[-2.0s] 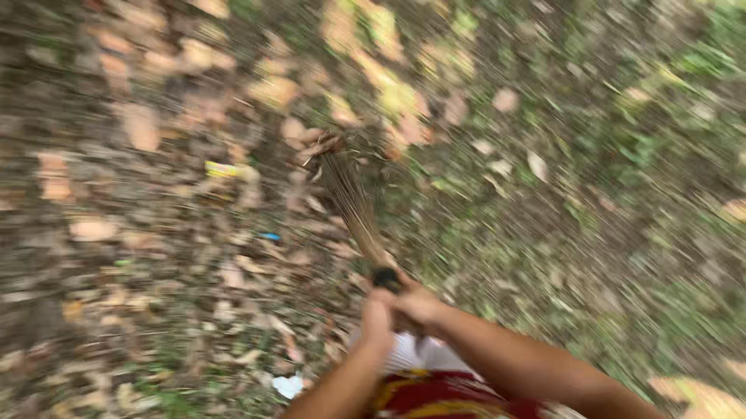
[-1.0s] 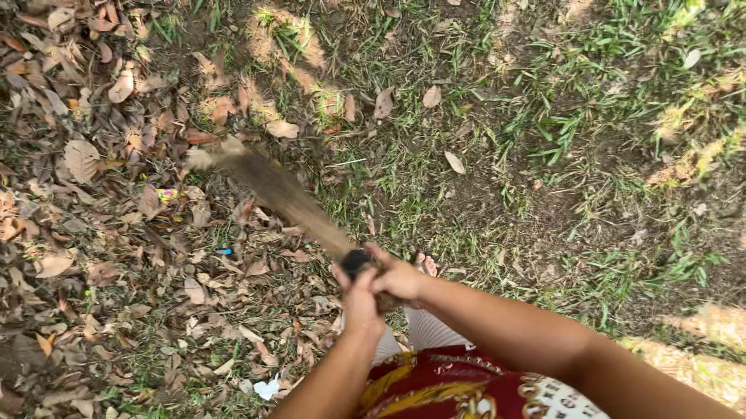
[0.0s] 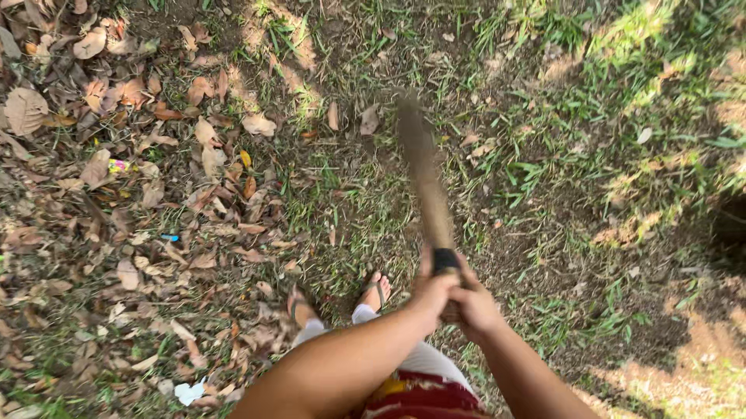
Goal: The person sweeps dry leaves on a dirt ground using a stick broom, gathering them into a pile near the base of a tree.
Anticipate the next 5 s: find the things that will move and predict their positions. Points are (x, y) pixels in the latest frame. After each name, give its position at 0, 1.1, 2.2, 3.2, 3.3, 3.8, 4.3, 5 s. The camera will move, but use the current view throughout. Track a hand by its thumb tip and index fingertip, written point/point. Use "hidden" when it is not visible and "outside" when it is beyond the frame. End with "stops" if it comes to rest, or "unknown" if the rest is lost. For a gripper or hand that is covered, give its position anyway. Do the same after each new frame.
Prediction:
stick broom: (432, 207) (338, 162) (260, 182) (223, 232) (198, 238) (309, 274) (189, 297) (228, 283)
left hand: (455, 277)/(439, 251) (352, 205)/(355, 203) (311, 241)/(306, 237) (258, 276)/(268, 279) (246, 290)/(255, 290) (299, 314)/(309, 308) (234, 354)/(223, 333) (255, 332)/(273, 337)
right hand: (445, 290)/(453, 253) (345, 218)/(353, 211) (295, 257)/(305, 221) (230, 283)/(238, 274) (208, 300)/(209, 280) (282, 317)/(297, 313) (228, 374)/(234, 348) (224, 364)/(242, 329)

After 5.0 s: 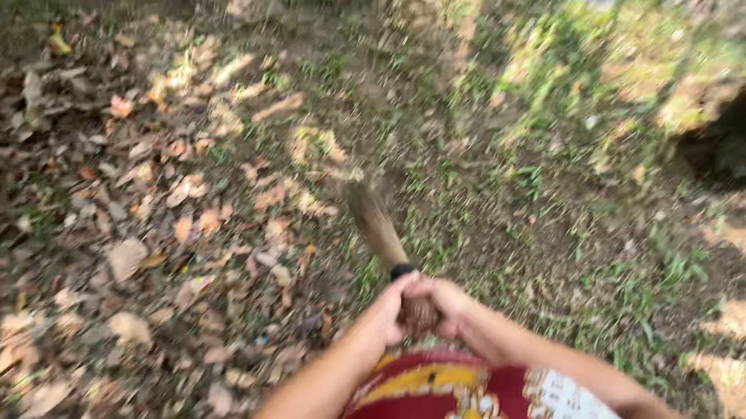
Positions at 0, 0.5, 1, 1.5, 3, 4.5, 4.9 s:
stick broom: (384, 239) (364, 256) (293, 298) (283, 269) (191, 337) (288, 233) (170, 229)
left hand: (417, 273)/(428, 284) (388, 282)/(399, 297) (297, 338)/(304, 339) (321, 315)/(328, 315) (221, 369)/(228, 366) (301, 270)/(307, 267) (235, 249)/(231, 256)
right hand: (410, 293)/(404, 280) (374, 304)/(379, 296) (287, 346)/(293, 344) (307, 330)/(317, 300) (220, 391)/(226, 380) (279, 272)/(282, 272) (232, 256)/(234, 237)

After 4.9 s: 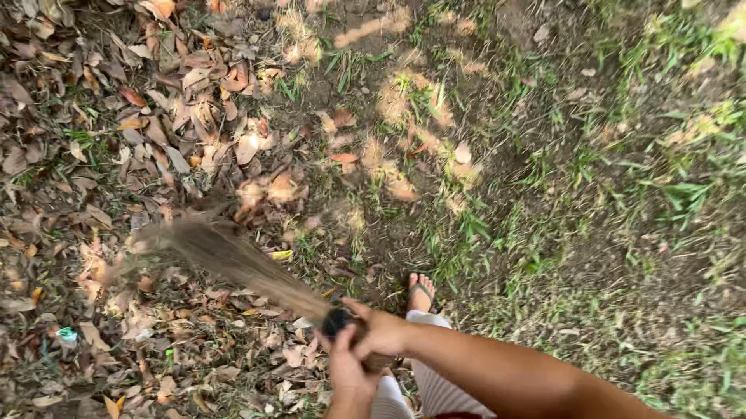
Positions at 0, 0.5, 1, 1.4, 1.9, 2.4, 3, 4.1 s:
stick broom: (274, 283) (472, 211) (432, 232) (317, 245) (391, 234) (388, 202) (185, 249) (87, 269)
left hand: (352, 325)/(341, 314) (492, 253)/(485, 250) (465, 300)/(458, 289) (349, 289)/(350, 287) (387, 277)/(396, 282) (397, 270)/(388, 251) (214, 287)/(220, 280) (171, 296)/(160, 297)
right hand: (357, 354)/(346, 298) (479, 269)/(476, 264) (457, 325)/(457, 284) (341, 310)/(341, 287) (363, 292)/(379, 279) (381, 289)/(402, 251) (204, 302)/(222, 278) (171, 314)/(172, 278)

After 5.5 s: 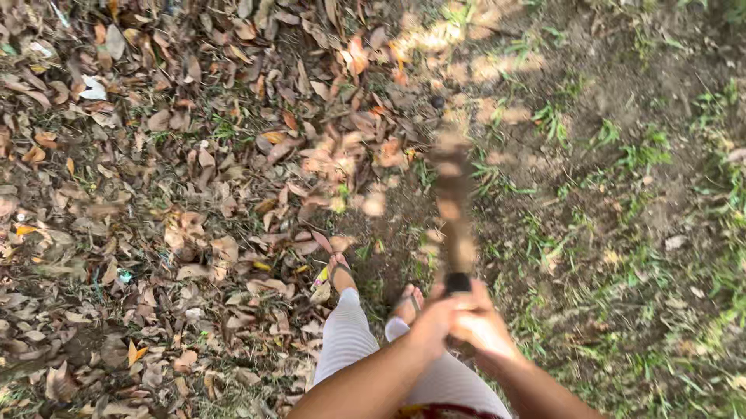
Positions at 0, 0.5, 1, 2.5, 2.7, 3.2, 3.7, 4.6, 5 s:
stick broom: (456, 233) (289, 195) (368, 211) (348, 153) (381, 142) (419, 159) (466, 153) (339, 127) (335, 169)
left hand: (475, 305)/(472, 296) (303, 246)/(308, 241) (381, 279)/(384, 260) (396, 189)/(401, 190) (414, 196)/(408, 186) (435, 201)/(441, 206) (441, 206)/(444, 210) (362, 208)/(371, 212) (320, 209)/(332, 214)
right hand: (451, 314)/(456, 280) (292, 254)/(293, 251) (369, 288)/(379, 259) (385, 208)/(378, 208) (402, 216)/(399, 188) (415, 206)/(408, 202) (429, 208)/(456, 198) (345, 217)/(358, 175) (312, 218)/(323, 224)

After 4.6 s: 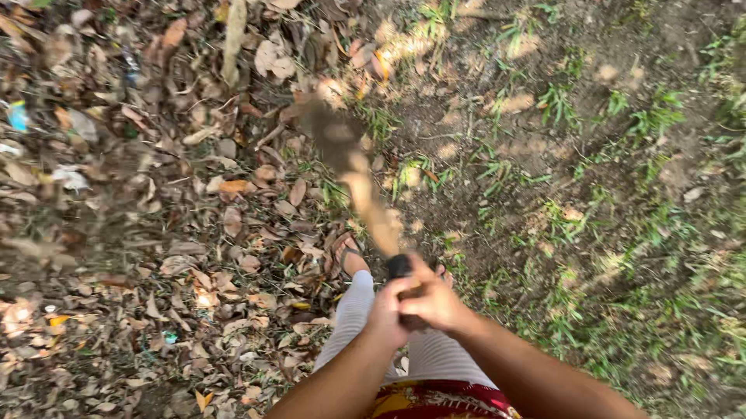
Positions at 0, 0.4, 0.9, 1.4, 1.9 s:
stick broom: (366, 204) (363, 229) (282, 222) (323, 245) (445, 126)
left hand: (410, 280)/(417, 278) (361, 276)/(373, 276) (372, 277)/(383, 273) (343, 288)/(354, 287) (467, 212)/(464, 199)
right hand: (403, 307)/(400, 255) (357, 288)/(366, 285) (369, 303)/(358, 255) (335, 305)/(333, 293) (451, 226)/(455, 187)

